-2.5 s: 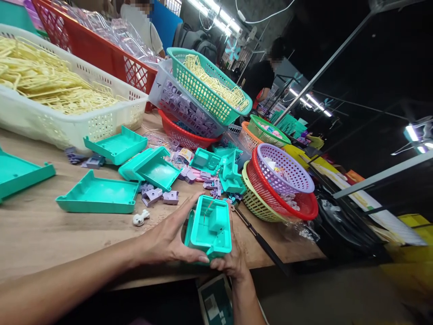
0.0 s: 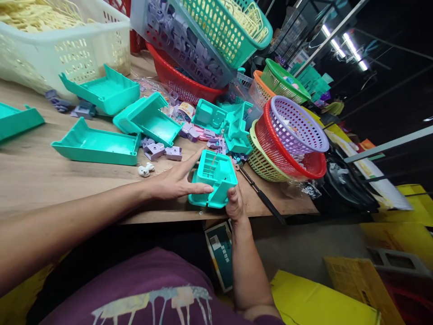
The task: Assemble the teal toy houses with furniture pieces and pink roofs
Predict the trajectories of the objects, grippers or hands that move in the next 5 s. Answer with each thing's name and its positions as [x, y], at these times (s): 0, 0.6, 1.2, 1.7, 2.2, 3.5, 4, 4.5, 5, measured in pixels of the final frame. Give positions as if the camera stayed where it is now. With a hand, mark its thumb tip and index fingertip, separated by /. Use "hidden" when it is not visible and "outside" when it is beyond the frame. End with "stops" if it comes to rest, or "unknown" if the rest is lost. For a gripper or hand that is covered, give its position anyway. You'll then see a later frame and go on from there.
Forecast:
teal toy house body: [212, 180] [212, 179] [210, 179] [210, 181] [212, 189] [205, 176] [205, 176] [199, 183] [214, 167]
left hand: [213, 189]/[208, 147] [215, 188]/[207, 146] [215, 191]/[209, 147] [206, 166]/[214, 147] [200, 195]/[219, 157] [211, 173]/[206, 142] [212, 174]/[208, 146] [207, 188]/[211, 152] [210, 199]/[193, 131]
right hand: [234, 187]/[227, 159] [232, 186]/[222, 162] [231, 187]/[216, 165] [227, 199]/[220, 166] [205, 200]/[239, 187] [191, 197]/[223, 158] [190, 193]/[197, 193] [189, 214]/[195, 167] [228, 167]/[227, 142]

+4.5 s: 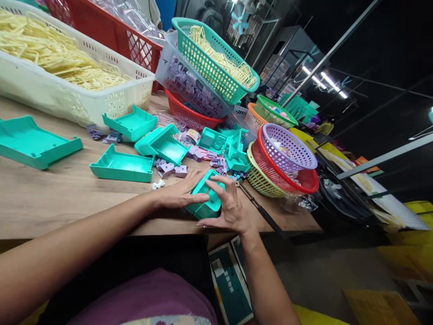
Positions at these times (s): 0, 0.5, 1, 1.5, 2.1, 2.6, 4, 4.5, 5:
teal toy house body: [206, 196] [213, 180] [210, 187] [210, 185] [217, 184] [216, 182] [223, 196] [219, 187] [208, 192]
left hand: [213, 199]/[215, 169] [215, 210]/[201, 153] [222, 201]/[215, 170] [227, 207]/[218, 166] [229, 204]/[220, 171] [218, 187]/[208, 171] [225, 198]/[228, 183] [232, 198]/[224, 168] [218, 182]/[223, 177]
right hand: [196, 225]/[202, 182] [230, 181]/[228, 161] [198, 197]/[204, 170] [220, 181]/[213, 166] [257, 176]/[232, 161] [261, 176]/[248, 156] [232, 181]/[221, 177] [261, 179]/[231, 168] [236, 173]/[221, 174]

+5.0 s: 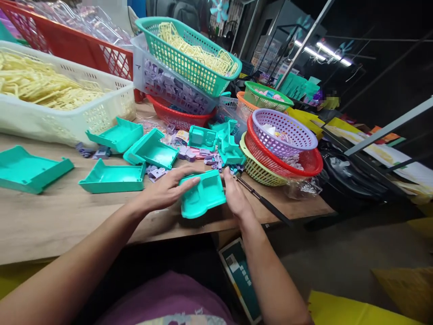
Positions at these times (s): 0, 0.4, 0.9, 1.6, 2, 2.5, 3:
teal toy house body: [202, 193] [210, 206] [180, 182] [179, 187] [180, 185] [190, 182] [191, 182]
small teal furniture piece: [202, 137] [202, 137] [202, 137] [184, 125] [179, 126] stops
left hand: [203, 182]/[211, 176] [215, 190]/[218, 192] [182, 180]/[191, 164] [182, 121]/[180, 122] [183, 187]/[191, 169] [190, 157]/[188, 167] [189, 152]/[187, 166]
right hand: [223, 170]/[211, 173] [224, 178]/[215, 176] [208, 164]/[209, 156] [210, 160]/[205, 156] [223, 165]/[217, 160] [218, 149]/[216, 149] [209, 143]/[211, 144]

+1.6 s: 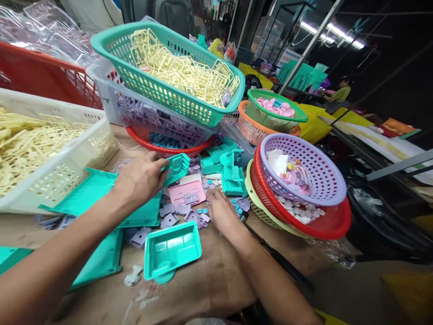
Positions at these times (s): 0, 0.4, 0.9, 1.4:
teal toy house body: [173, 250] [174, 246] [187, 240] [187, 238]
small teal furniture piece: [175, 168] [168, 178] stops
left hand: [171, 169]/[170, 164] [173, 287]/[185, 250] [182, 238]/[181, 242] [181, 226]/[180, 236]
right hand: [210, 203]/[204, 197] [226, 213]/[219, 204] [219, 188]/[217, 183] [208, 206]/[210, 201]

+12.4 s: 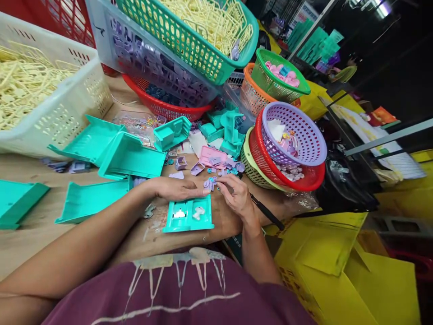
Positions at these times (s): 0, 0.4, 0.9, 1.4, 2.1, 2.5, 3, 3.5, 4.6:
flat pink plastic panel: [214, 158] [214, 158] [214, 158] [206, 156] [205, 172] stops
small clear plastic bag: hidden hidden hidden hidden hidden hidden [196, 135] [229, 200] [224, 201]
right hand: [220, 183]/[214, 181] [199, 218]/[202, 207] [217, 184]/[217, 171] [205, 168]/[208, 155] [202, 150]/[204, 148] [188, 142]/[196, 136] [203, 133]/[201, 134] [230, 201]/[236, 204] [226, 209]/[224, 194]

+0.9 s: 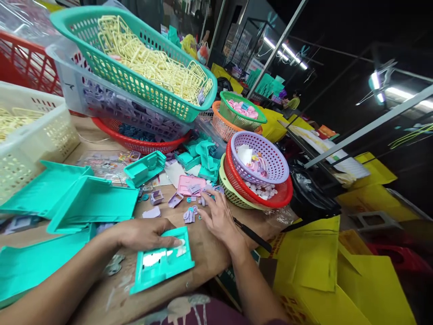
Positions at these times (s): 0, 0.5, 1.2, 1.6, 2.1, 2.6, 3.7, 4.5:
teal toy house body: [162, 260] [163, 261] [164, 261] [164, 260] [166, 261] [163, 258] [165, 257] [177, 261]
flat pink plastic panel: [191, 186] [184, 187] [184, 204] stops
small clear plastic bag: hidden hidden hidden hidden [173, 167] [211, 231] [205, 234] [210, 228]
left hand: [183, 244]/[170, 251] [184, 247]/[172, 249] [182, 249]/[175, 250] [181, 252]/[180, 250] [182, 249]/[175, 248] [184, 238]/[175, 241] [185, 260]/[176, 239] [190, 261]/[186, 228]
right hand: [197, 216]/[197, 201] [184, 200]/[187, 185] [181, 180]/[182, 178] [166, 174]/[174, 167] [179, 165]/[178, 166] [212, 233]/[219, 234] [208, 243]/[206, 225] [206, 240]/[210, 241]

